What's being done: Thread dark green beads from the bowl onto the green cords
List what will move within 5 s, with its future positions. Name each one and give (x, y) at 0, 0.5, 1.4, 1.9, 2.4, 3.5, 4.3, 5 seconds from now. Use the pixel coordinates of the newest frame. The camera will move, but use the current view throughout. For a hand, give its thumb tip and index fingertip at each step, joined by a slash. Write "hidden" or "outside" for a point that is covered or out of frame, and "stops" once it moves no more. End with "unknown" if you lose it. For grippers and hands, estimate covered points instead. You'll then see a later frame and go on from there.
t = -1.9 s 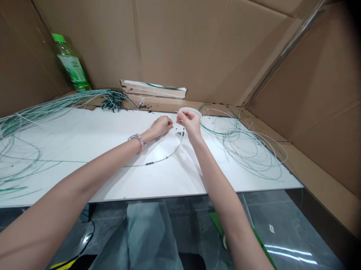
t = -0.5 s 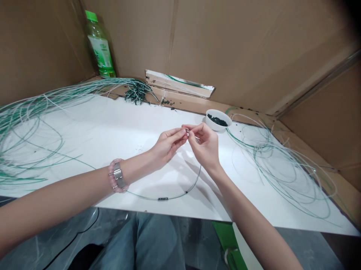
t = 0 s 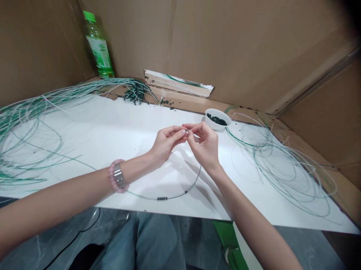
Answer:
green cord with beads: (162, 199) (162, 199) (163, 194) (162, 195) (163, 193) stops

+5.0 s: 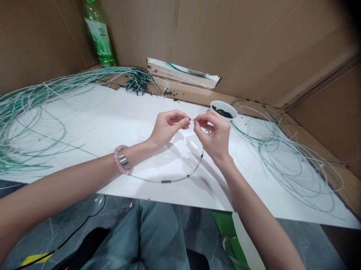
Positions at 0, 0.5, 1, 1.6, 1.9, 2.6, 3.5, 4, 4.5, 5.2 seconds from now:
green cord with beads: (166, 181) (166, 182) (165, 182) (165, 182) (164, 185) (164, 182) (164, 173) (165, 175) (175, 158) (173, 166)
left hand: (193, 120)/(189, 121) (192, 122)/(191, 123) (191, 122)/(187, 123) (191, 120)/(187, 124) (193, 122)/(188, 125) (189, 117)/(187, 123) (180, 106)/(177, 114) (200, 117)/(195, 123) (204, 126)/(206, 124) (195, 120)/(193, 119)
right hand: (196, 122)/(194, 125) (197, 123)/(193, 127) (191, 123)/(189, 125) (189, 122)/(189, 125) (189, 124)/(191, 127) (190, 123)/(192, 125) (191, 128)/(194, 133) (197, 119)/(197, 121) (224, 106)/(223, 108) (202, 114)/(202, 119)

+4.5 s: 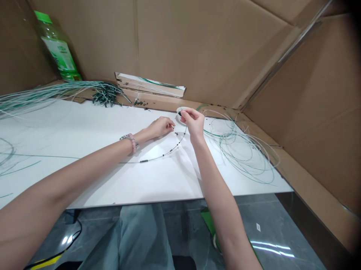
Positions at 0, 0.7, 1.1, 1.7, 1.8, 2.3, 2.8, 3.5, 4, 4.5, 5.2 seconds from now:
green cord with beads: (144, 161) (138, 168) (129, 177) (128, 179) (128, 179) (128, 180) (129, 180) (129, 181) (127, 179) (128, 179) (129, 185)
left hand: (173, 130)/(175, 128) (155, 124)/(155, 124) (150, 123)/(150, 122) (151, 123)/(150, 123) (150, 123)/(149, 123) (152, 124)/(151, 124) (153, 125)/(151, 124) (152, 124)/(152, 126) (151, 125)/(151, 127) (151, 127)/(151, 128) (151, 128)/(153, 131)
right hand: (181, 111)/(181, 112) (160, 119)/(161, 123) (154, 124)/(156, 128) (154, 125)/(154, 129) (153, 126)/(154, 129) (153, 126)/(154, 130) (154, 127)/(155, 131) (153, 125)/(152, 126) (159, 125)/(157, 127) (160, 127)/(156, 129) (151, 128)/(150, 130)

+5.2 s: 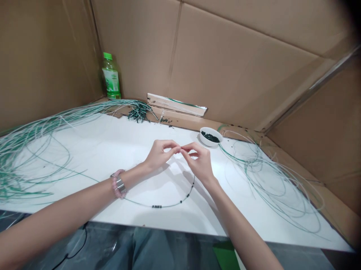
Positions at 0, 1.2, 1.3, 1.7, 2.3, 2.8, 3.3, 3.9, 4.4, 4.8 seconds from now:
green cord with beads: (157, 206) (171, 181) (172, 180) (173, 181) (163, 199) (161, 201) (161, 202) (161, 202) (161, 202) (162, 199)
left hand: (181, 149)/(181, 152) (200, 137)/(201, 136) (200, 148)/(201, 145) (199, 152)/(200, 154) (181, 147)/(179, 148) stops
right hand: (181, 150)/(180, 151) (211, 138)/(209, 140) (213, 137)/(211, 138) (209, 136)/(208, 139) (187, 147)/(187, 151) (184, 150)/(184, 152) (184, 150)/(184, 152) (184, 151)/(184, 152) (183, 151)/(182, 152) (189, 147)/(187, 148)

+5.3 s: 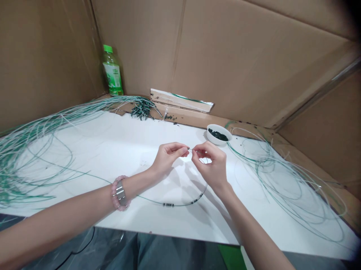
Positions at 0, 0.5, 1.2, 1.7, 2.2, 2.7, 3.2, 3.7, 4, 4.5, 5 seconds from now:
green cord with beads: (169, 205) (169, 205) (169, 203) (168, 195) (173, 189) (178, 177) (178, 179) (178, 181) (176, 191) (175, 198) (175, 198)
left hand: (189, 149)/(188, 150) (189, 149)/(188, 150) (190, 149)/(188, 151) (182, 140)/(179, 143) (201, 137)/(200, 136) (206, 151)/(206, 153) (209, 153)/(208, 154) (188, 142)/(186, 142) (182, 144)/(183, 143) stops
right hand: (195, 153)/(193, 154) (195, 153)/(193, 155) (190, 151)/(188, 152) (195, 157)/(193, 158) (209, 138)/(207, 141) (217, 136)/(212, 136) (218, 137)/(214, 139) (208, 136)/(206, 136) (191, 142)/(191, 143) (192, 148)/(192, 151) (190, 150)/(191, 151)

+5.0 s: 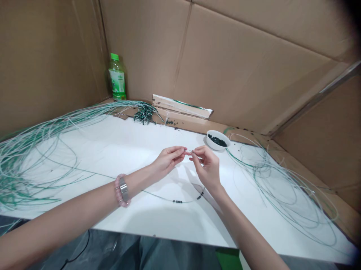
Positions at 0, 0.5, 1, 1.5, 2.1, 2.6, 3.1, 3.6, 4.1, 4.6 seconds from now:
left hand: (185, 150)/(184, 149) (185, 150)/(185, 150) (188, 153)/(187, 151) (190, 154)/(190, 155) (191, 156)/(190, 155) (190, 153)/(187, 156) (186, 147)/(184, 150) (188, 150)/(186, 153) (189, 151)/(186, 155) (188, 152)/(188, 156)
right hand: (193, 155)/(193, 156) (192, 155)/(192, 156) (192, 155)/(191, 157) (190, 154)/(191, 155) (189, 153)/(190, 155) (189, 154)/(188, 155) (196, 150)/(194, 148) (195, 155)/(190, 157) stops

